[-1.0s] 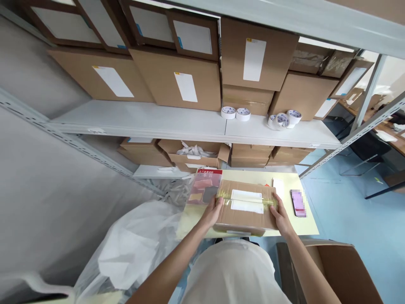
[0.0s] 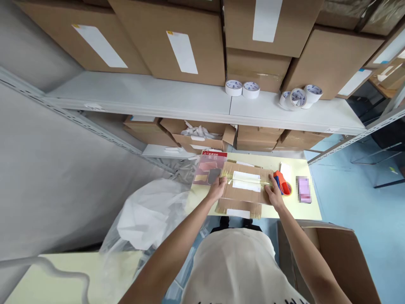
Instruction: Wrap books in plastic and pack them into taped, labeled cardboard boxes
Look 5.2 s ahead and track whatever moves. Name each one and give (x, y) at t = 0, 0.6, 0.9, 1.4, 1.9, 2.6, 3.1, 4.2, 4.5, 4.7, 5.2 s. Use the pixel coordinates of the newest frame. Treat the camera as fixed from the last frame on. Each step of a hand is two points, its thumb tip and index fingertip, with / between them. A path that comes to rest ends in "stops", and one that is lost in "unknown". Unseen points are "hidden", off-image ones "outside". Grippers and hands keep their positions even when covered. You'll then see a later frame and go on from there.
small cardboard box with white labels: (244, 187) (244, 183) (243, 180) (246, 178) (243, 181) (239, 193) (239, 193) (241, 187) (243, 187) (242, 184) (245, 184)
orange and blue tape dispenser: (282, 183) (282, 183) (300, 172) (298, 174) (301, 173) (227, 190) (194, 187) (222, 176) (225, 171) (229, 165) (265, 160)
left hand: (225, 175)/(224, 175) (255, 198)/(256, 176) (263, 204)/(265, 178) (277, 201)/(280, 187) (259, 201)/(257, 178) (238, 171)/(243, 173) (226, 172)/(228, 175) (219, 177)/(217, 177) (220, 176)/(223, 171) (233, 192)/(226, 166) (235, 194)/(233, 163)
right hand: (264, 182)/(268, 173) (263, 183)/(267, 170) (286, 187)/(291, 179) (275, 192)/(276, 184) (284, 187)/(282, 190) (271, 180)/(278, 189) (261, 176)/(269, 184) (251, 174)/(263, 181) (251, 172)/(263, 180) (253, 171)/(256, 174) (270, 181)/(261, 168)

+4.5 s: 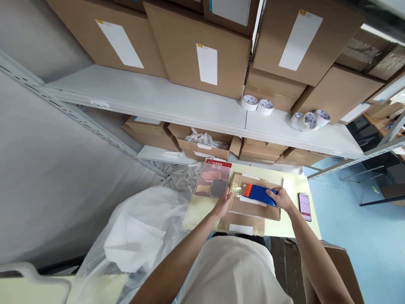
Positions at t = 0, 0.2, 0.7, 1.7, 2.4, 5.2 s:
small cardboard box with white labels: (252, 203) (252, 200) (254, 200) (255, 194) (259, 193) (259, 209)
orange and blue tape dispenser: (260, 194) (261, 193) (271, 191) (299, 201) (290, 204) (296, 224)
left hand: (231, 191)/(230, 184) (244, 209)/(235, 179) (244, 211)/(242, 177) (277, 215)/(275, 191) (279, 206)/(273, 185) (241, 195)/(236, 179)
right hand: (265, 190)/(275, 199) (266, 188)/(267, 191) (281, 199)/(272, 185) (308, 208)/(298, 195) (295, 213)/(293, 198) unknown

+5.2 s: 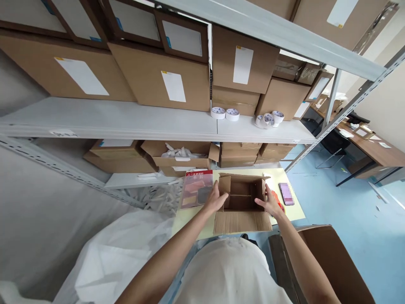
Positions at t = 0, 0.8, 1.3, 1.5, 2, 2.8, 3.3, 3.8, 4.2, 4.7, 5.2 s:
small cardboard box with white labels: (242, 201) (246, 194) (242, 193) (244, 193) (246, 190) (245, 191) (242, 195) (241, 193) (240, 196) (241, 192) (243, 190)
plastic-wrapped red book: (197, 187) (197, 187) (197, 187) (197, 187) (197, 187) (184, 181) (219, 148) (253, 176) (249, 185) (249, 176) (249, 176)
left hand: (225, 193)/(218, 180) (239, 204)/(239, 198) (225, 212)/(215, 185) (225, 212)/(216, 188) (192, 197)/(185, 197) (175, 199)/(170, 196) (190, 173)/(182, 164) (227, 183)/(230, 178) (228, 189)/(233, 185) (221, 186)/(215, 177) (202, 183)/(217, 177)

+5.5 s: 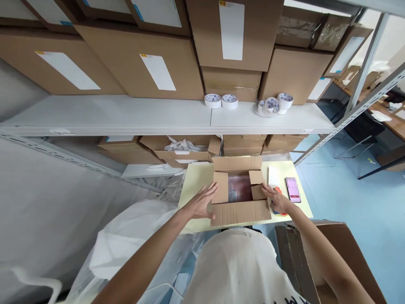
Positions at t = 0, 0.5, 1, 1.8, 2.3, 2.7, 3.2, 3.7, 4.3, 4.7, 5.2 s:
orange and blue tape dispenser: (279, 203) (279, 203) (279, 203) (279, 203) (276, 194) (260, 168) (249, 173) (244, 179) (252, 179) (253, 178) (255, 175)
left hand: (215, 220)/(221, 187) (214, 191)/(215, 183) (218, 190)/(214, 176) (238, 199)/(236, 180) (244, 199)/(239, 180) (241, 193)/(239, 183) (237, 181)/(237, 175) unknown
right hand: (269, 203)/(259, 188) (261, 187)/(261, 179) (252, 179)/(259, 162) (264, 188)/(267, 177) (274, 201)/(274, 201) (268, 161)/(273, 171) (252, 167)/(260, 174) (248, 172)/(259, 178) (254, 172)/(267, 178) (255, 173)/(269, 178) (257, 171)/(270, 176)

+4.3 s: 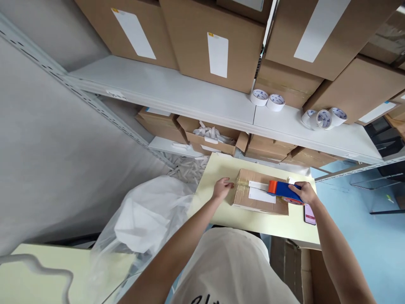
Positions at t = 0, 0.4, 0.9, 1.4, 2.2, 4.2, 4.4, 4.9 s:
small cardboard box with white labels: (261, 193) (262, 192) (263, 191) (262, 191) (262, 192) (249, 199) (252, 191) (250, 193)
orange and blue tape dispenser: (285, 192) (285, 191) (288, 188) (301, 196) (303, 206) (293, 216) stops
left hand: (235, 183)/(231, 179) (242, 186)/(238, 178) (256, 207)/(250, 174) (271, 208)/(260, 180) (286, 211)/(285, 200) (231, 184)/(229, 179) (234, 188)/(231, 179) (230, 188)/(229, 187)
right hand: (287, 184)/(297, 194) (288, 186)/(299, 195) (290, 184)/(301, 193) (302, 192)/(309, 199) (292, 202)/(296, 201) (275, 192)/(272, 188) (269, 197)/(269, 190) (269, 208)/(268, 200)

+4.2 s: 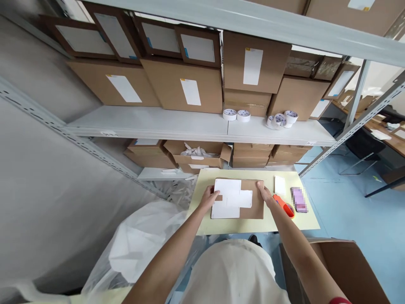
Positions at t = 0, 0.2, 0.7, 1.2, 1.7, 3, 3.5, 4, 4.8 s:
small cardboard box with white labels: (237, 198) (239, 191) (238, 193) (236, 191) (246, 187) (252, 193) (250, 193) (245, 189) (239, 187)
orange and blue tape dispenser: (284, 206) (284, 206) (284, 206) (284, 206) (283, 204) (271, 227) (264, 229) (259, 219) (261, 184)
left hand: (219, 189)/(217, 186) (223, 192)/(219, 186) (219, 194)/(220, 194) (218, 193)/(214, 186) (263, 186)/(260, 177) (259, 200)/(257, 200) (261, 204)/(262, 200) (251, 203)/(252, 198) (253, 174)/(251, 166)
right hand: (258, 185)/(256, 185) (254, 191)/(255, 187) (255, 200)/(256, 196) (264, 205)/(269, 197) (281, 213)/(280, 209) (271, 226)/(263, 238) (264, 228)/(256, 239) (262, 217)/(254, 220) (263, 192)/(259, 181)

